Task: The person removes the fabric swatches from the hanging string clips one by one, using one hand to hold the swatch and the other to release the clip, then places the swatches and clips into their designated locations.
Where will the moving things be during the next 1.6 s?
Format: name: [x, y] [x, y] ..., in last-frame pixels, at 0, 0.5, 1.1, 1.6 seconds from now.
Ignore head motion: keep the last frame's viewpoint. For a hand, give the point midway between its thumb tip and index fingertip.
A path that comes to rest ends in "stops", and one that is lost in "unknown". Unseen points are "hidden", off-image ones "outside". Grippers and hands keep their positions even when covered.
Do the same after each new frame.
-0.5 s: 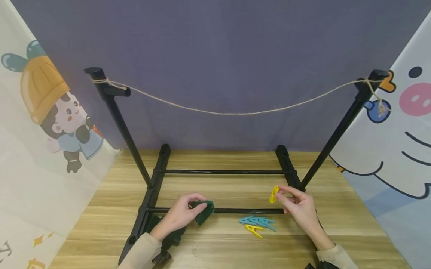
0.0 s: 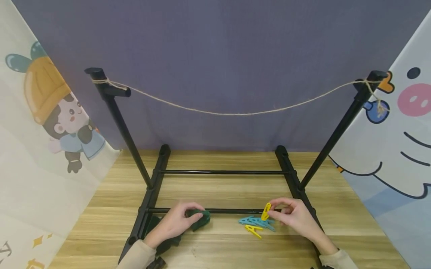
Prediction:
dark green fabric swatch: [199, 219] [196, 222] [195, 223] [193, 225]
yellow clothespin: [266, 211] [264, 225] [261, 229] [261, 233]
left hand: [206, 215] [202, 216] [201, 219] [198, 221]
right hand: [271, 211] [269, 229] [269, 236] [269, 237]

